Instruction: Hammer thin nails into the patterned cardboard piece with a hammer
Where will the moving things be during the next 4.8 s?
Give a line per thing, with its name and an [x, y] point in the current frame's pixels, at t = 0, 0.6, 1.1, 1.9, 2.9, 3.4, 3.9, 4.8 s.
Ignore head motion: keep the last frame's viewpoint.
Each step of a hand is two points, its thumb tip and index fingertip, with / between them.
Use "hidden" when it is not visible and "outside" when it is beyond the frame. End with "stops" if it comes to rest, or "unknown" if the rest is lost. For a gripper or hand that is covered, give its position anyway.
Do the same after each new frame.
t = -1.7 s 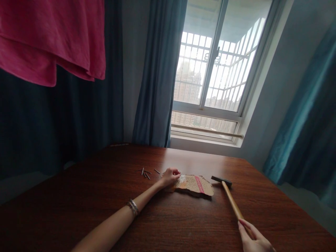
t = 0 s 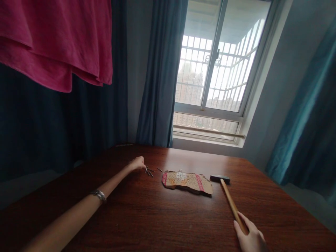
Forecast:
thin metal nail: [145, 170] [146, 169] [161, 162] [185, 170] [184, 170] [182, 171] stops
left hand: [146, 168]/[144, 168] [147, 169]/[145, 169] [161, 162]/[161, 163] [185, 171]/[185, 173] [178, 170]/[182, 166] [180, 174]/[183, 169] [182, 174]/[182, 174] [183, 174]/[183, 175]
right hand: [238, 222]/[239, 215] [238, 222]/[238, 214] [235, 206]/[235, 202] [188, 168]/[186, 169] [185, 170]/[183, 170] [184, 171]/[182, 172] [183, 172]/[182, 172] [201, 162]/[199, 159]

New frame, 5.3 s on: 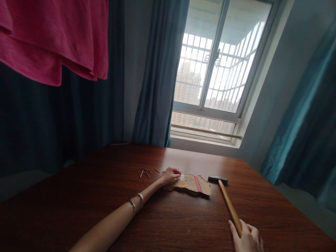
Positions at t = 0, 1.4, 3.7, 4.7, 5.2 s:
wooden-handled hammer: [228, 200] [195, 186] hidden [224, 197] [224, 197]
left hand: [180, 176]/[180, 176] [180, 176]/[181, 176] [179, 177]/[180, 177] [166, 164]/[167, 163] [139, 169]/[139, 168]
right hand: [233, 223]/[238, 222] [205, 207]/[202, 200] unknown

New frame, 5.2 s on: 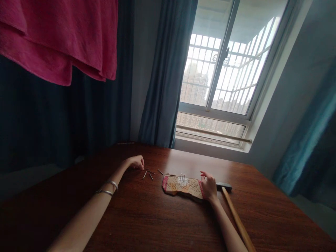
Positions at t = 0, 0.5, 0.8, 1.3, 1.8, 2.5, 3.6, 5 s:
thin metal nail: [151, 172] [145, 169] [162, 157] [186, 172] [187, 172] [191, 173] [187, 178] [186, 178]
left hand: [143, 170]/[143, 169] [144, 170]/[144, 170] [162, 159]/[163, 159] [185, 174]/[185, 175] [186, 174]/[185, 175] [180, 168]/[181, 166] [184, 177]/[184, 172] [187, 176]/[186, 177]
right hand: [204, 177]/[201, 172] [206, 178]/[202, 173] [201, 173]/[198, 170] [188, 173]/[185, 172] [189, 173]/[187, 173] [191, 173]/[190, 174] [189, 179]/[187, 178] [226, 197]/[224, 192]

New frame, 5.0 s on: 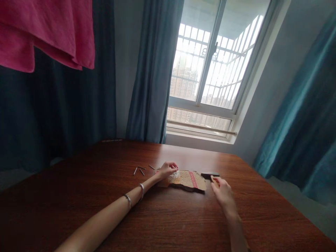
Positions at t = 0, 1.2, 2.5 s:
wooden-handled hammer: [212, 177] hidden [192, 184]

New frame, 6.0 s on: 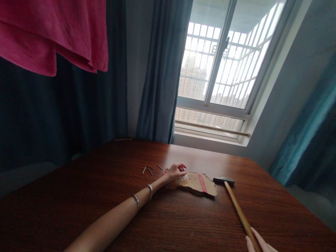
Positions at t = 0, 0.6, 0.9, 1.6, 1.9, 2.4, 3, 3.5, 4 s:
thin metal nail: [144, 170] [144, 170] [146, 169] [150, 166] [165, 164] [181, 170] [189, 166] [188, 170] [186, 173]
left hand: [187, 173]/[186, 169] [156, 163]/[151, 161] unknown

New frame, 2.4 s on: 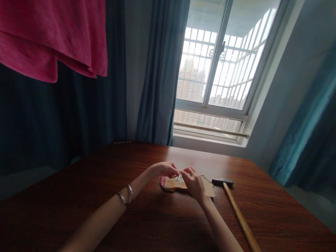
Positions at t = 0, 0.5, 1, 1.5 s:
thin metal nail: [180, 172] [187, 167] [187, 171] [185, 175]
left hand: [179, 176]/[177, 177] [180, 164]/[178, 167] [177, 166]/[178, 166] [183, 173]/[184, 169]
right hand: [184, 176]/[179, 174] [189, 169]/[187, 169] [188, 173]/[185, 173] [187, 175]/[184, 175]

